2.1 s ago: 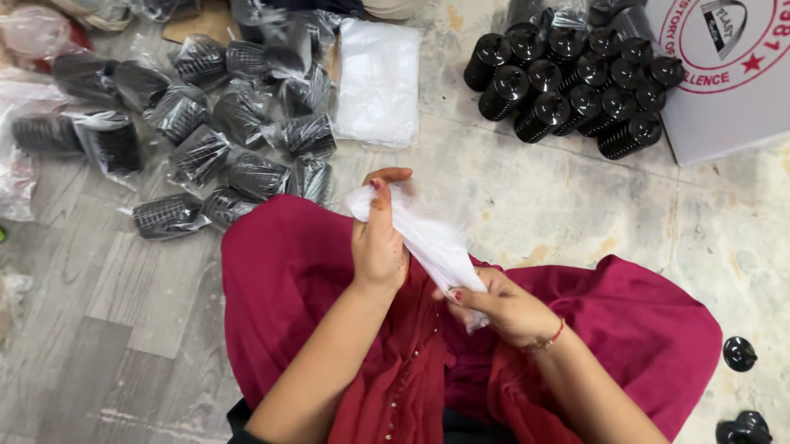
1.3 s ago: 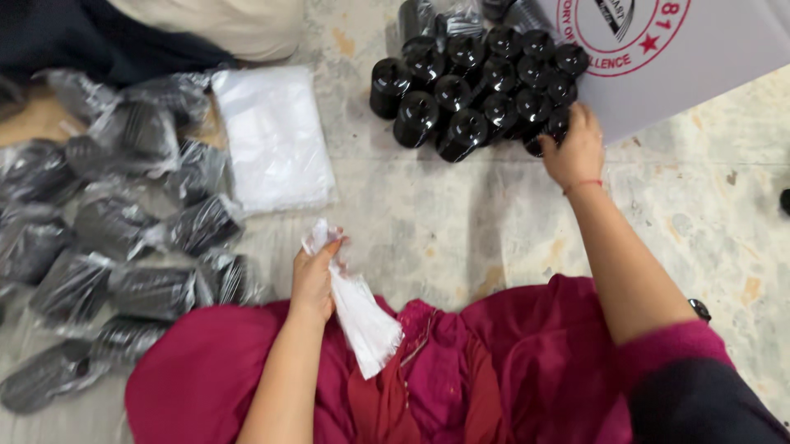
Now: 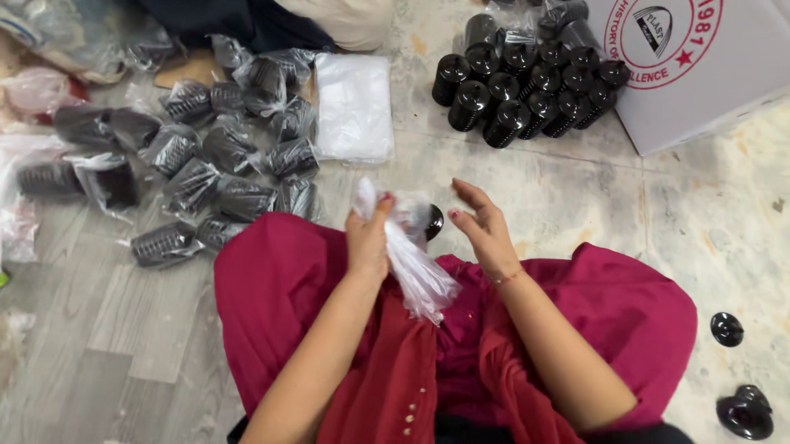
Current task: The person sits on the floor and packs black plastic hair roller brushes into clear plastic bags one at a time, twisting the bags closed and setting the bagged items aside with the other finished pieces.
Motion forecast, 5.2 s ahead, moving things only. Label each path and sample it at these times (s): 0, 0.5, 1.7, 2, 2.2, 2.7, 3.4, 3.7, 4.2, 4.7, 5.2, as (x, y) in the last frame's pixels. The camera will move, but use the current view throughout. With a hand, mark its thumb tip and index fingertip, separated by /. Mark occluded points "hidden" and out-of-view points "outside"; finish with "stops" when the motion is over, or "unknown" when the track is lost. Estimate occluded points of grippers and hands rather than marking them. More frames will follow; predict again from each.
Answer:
bunch of clear plastic bags: (410, 261) (420, 284) (404, 278) (406, 275) (381, 281) (310, 218) (361, 313) (338, 248) (346, 301) (367, 306) (359, 307)
black hair roller brush: (430, 222) (430, 222) (430, 222) (418, 216) (420, 230) (440, 232) (445, 259) (444, 238) (431, 201) (445, 258) (449, 285)
clear plastic bag: hidden (453, 245) (426, 240) (421, 233) (421, 255) (444, 244) (451, 261) (447, 235) (435, 207) (446, 258) (449, 284)
left hand: (389, 199)/(387, 193) (416, 225)/(416, 214) (400, 213)/(384, 211) (398, 221)/(393, 204) (414, 208)/(414, 208) (392, 266)/(397, 262) (431, 269)/(423, 254) (406, 240)/(419, 221) (404, 234)/(401, 228) (444, 290)/(457, 282) (435, 290)/(454, 278)
right hand: (446, 221)/(451, 187) (492, 223)/(489, 221) (434, 196)/(440, 199) (432, 205)/(421, 211) (453, 215)/(436, 226) (481, 279)/(480, 268) (481, 269)/(477, 258) (488, 240)/(481, 230) (480, 239)/(471, 236) (464, 253)/(464, 247) (465, 299)/(463, 290)

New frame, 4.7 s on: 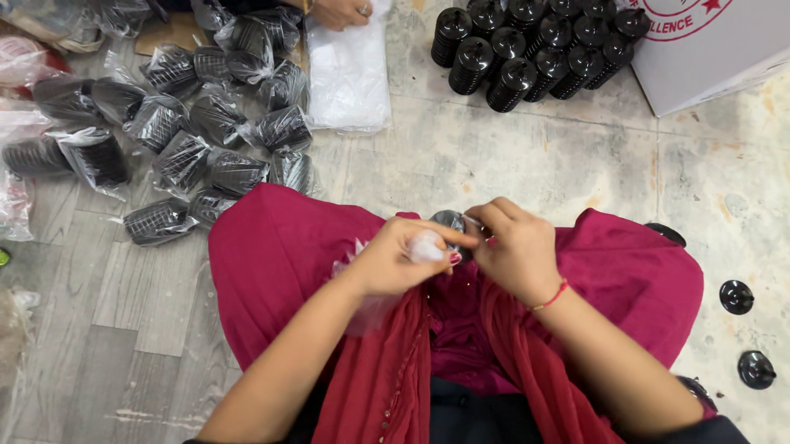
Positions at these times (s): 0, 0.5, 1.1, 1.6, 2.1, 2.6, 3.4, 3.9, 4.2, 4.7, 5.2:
bunch of clear plastic bags: (370, 281) (363, 282) (366, 289) (364, 290) (391, 310) (373, 296) (329, 251) (330, 269) (313, 237) (356, 261) (364, 264)
black hair roller brush: (449, 229) (454, 258) (455, 265) (457, 276) (466, 279) (460, 266) (457, 248) (449, 251) (455, 240) (512, 160) (480, 230)
clear plastic bag: (451, 229) (454, 257) (455, 265) (457, 275) (466, 277) (463, 263) (458, 246) (452, 248) (459, 238) (547, 161) (490, 246)
left hand: (449, 262)/(462, 255) (440, 262)/(459, 250) (452, 292)/(463, 274) (454, 278)/(461, 268) (451, 271)/(454, 264) (448, 270)/(452, 236) (418, 262)/(441, 248) (436, 265)/(420, 250) (417, 237)/(431, 219) (420, 163)/(430, 174) (425, 186)/(410, 174)
right hand: (470, 224)/(469, 218) (471, 271)/(469, 262) (473, 281)/(460, 266) (480, 262)/(472, 257) (459, 287)/(478, 260) (487, 263)/(485, 252) (495, 243)/(477, 230) (498, 266)/(500, 256) (499, 242)/(486, 211) (517, 235)/(516, 208) (507, 169)/(506, 168)

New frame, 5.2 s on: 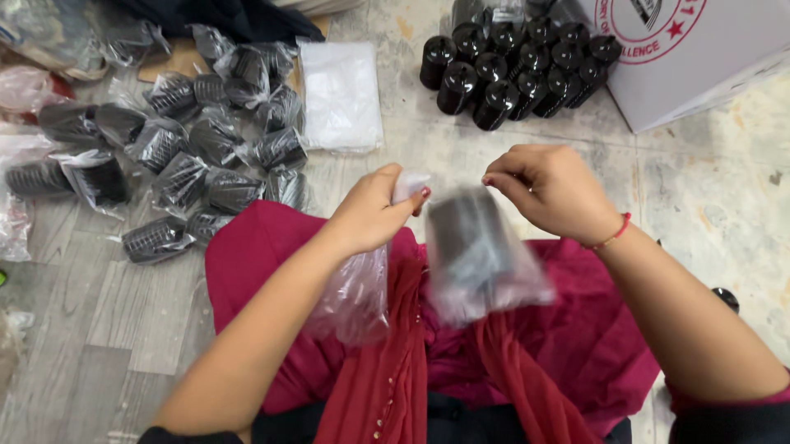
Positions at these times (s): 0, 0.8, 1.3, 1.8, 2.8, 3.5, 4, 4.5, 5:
bunch of clear plastic bags: (358, 277) (393, 304) (390, 324) (382, 312) (374, 319) (358, 263) (341, 263) (360, 337) (347, 360)
black hair roller brush: (469, 241) (449, 240) (448, 256) (445, 265) (445, 274) (429, 268) (440, 273) (431, 320) (425, 333)
clear plastic bag: (479, 257) (449, 239) (448, 253) (445, 262) (449, 269) (429, 265) (440, 271) (434, 315) (426, 328)
left hand: (416, 200)/(401, 189) (438, 237)/(448, 230) (448, 277)/(456, 259) (445, 292)/(456, 274) (428, 273)/(432, 268) (424, 283)/(435, 269) (420, 285)/(426, 276) (436, 289)/(446, 290) (415, 299)/(418, 312)
right hand: (492, 183)/(491, 182) (464, 239)/(467, 234) (464, 260)/(463, 264) (470, 275)/(444, 259) (450, 284)/(447, 276) (449, 275)/(433, 268) (460, 266)/(461, 273) (448, 279)/(445, 287) (451, 303)/(453, 309)

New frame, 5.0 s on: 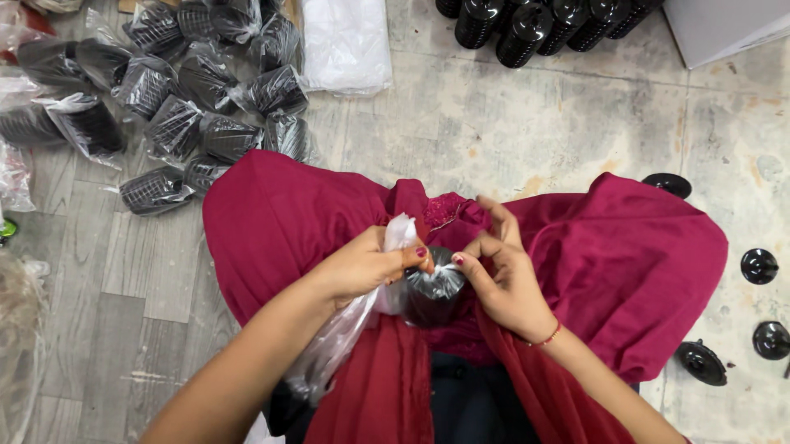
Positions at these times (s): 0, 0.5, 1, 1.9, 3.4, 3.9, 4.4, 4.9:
bunch of clear plastic bags: (352, 314) (354, 328) (363, 293) (360, 265) (344, 339) (341, 337) (342, 336) (336, 338)
black hair roller brush: (432, 290) (431, 298) (437, 291) (433, 289) (428, 318) (421, 324) stops
clear plastic bag: (433, 285) (433, 294) (439, 291) (433, 287) (429, 315) (421, 320) stops
left hand: (423, 255)/(425, 269) (428, 271)/(434, 275) (437, 294)/(438, 284) (413, 286)/(425, 263) (438, 300)/(438, 290) (432, 292)/(432, 283) (418, 295)/(421, 290) (416, 304)/(423, 288)
right hand: (460, 261)/(462, 266) (455, 287)/(453, 287) (458, 280)/(450, 269) (443, 287)/(438, 279) (459, 283)/(452, 273) (452, 292)/(455, 284) (434, 303)/(438, 303) (426, 318)/(422, 284)

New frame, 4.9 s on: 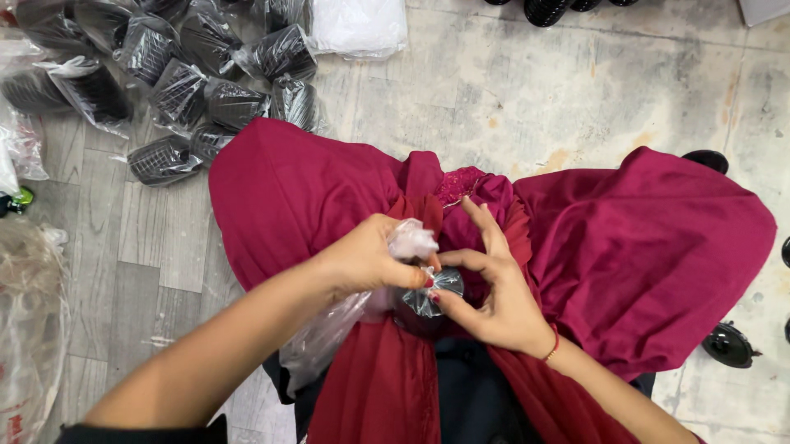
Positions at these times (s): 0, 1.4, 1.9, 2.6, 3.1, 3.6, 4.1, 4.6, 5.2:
bunch of clear plastic bags: (343, 314) (359, 256) (449, 192) (453, 188) (465, 182) (461, 194) (451, 174) (440, 161) (417, 176)
black hair roller brush: (428, 300) (385, 69) outside stops
black hair roller brush: (546, 10) (546, 10) (546, 10) (546, 10) (546, 10) (546, 10) (546, 10) (539, 11) (451, 109)
clear plastic bag: (428, 297) (385, 69) outside stops
left hand: (426, 282)/(434, 266) (376, 220)/(367, 206) (403, 92)/(431, 66) (412, 113)/(440, 99) (443, 118)/(448, 83) (450, 133)/(458, 123) (445, 110)/(448, 120) (404, 98)/(416, 122) (406, 108)/(406, 107)
right hand: (435, 297)/(433, 263) (381, 59)/(389, 48) (464, 198)/(454, 205) (446, 168)/(440, 175) (466, 163)/(453, 167) (475, 131)/(481, 142) (505, 44)/(504, 54) (536, 22)/outside (475, 109)/(475, 82)

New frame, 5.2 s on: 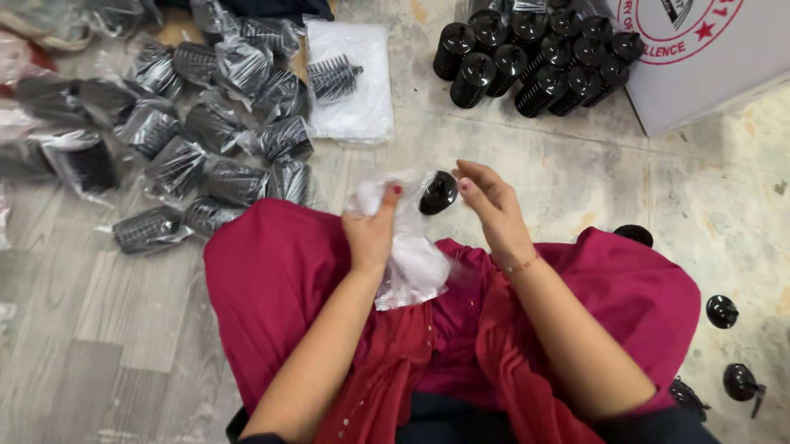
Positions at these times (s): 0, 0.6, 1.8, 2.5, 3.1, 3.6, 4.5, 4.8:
bunch of clear plastic bags: (405, 249) (437, 286) (401, 305) (417, 257) (413, 243) (363, 290) (373, 316) (354, 293)
black hair roller brush: (438, 192) (438, 192) (438, 192) (438, 192) (436, 200) (462, 319) (464, 268) (453, 277)
clear plastic bag: hidden hidden (444, 253) (437, 212) (435, 208) (453, 316) (456, 264) (448, 267)
left hand: (397, 190)/(396, 188) (431, 233)/(416, 217) (393, 213)/(408, 227) (417, 184)/(396, 178) (423, 190)/(419, 178) (417, 287)/(426, 278) (435, 273)/(421, 255) (419, 248)/(430, 230)
right hand: (456, 193)/(455, 170) (472, 218)/(467, 212) (489, 230)/(480, 242) (460, 173)/(473, 179) (455, 182)/(438, 188) (484, 312)/(471, 312) (486, 275)/(487, 271) (493, 246)/(482, 227)

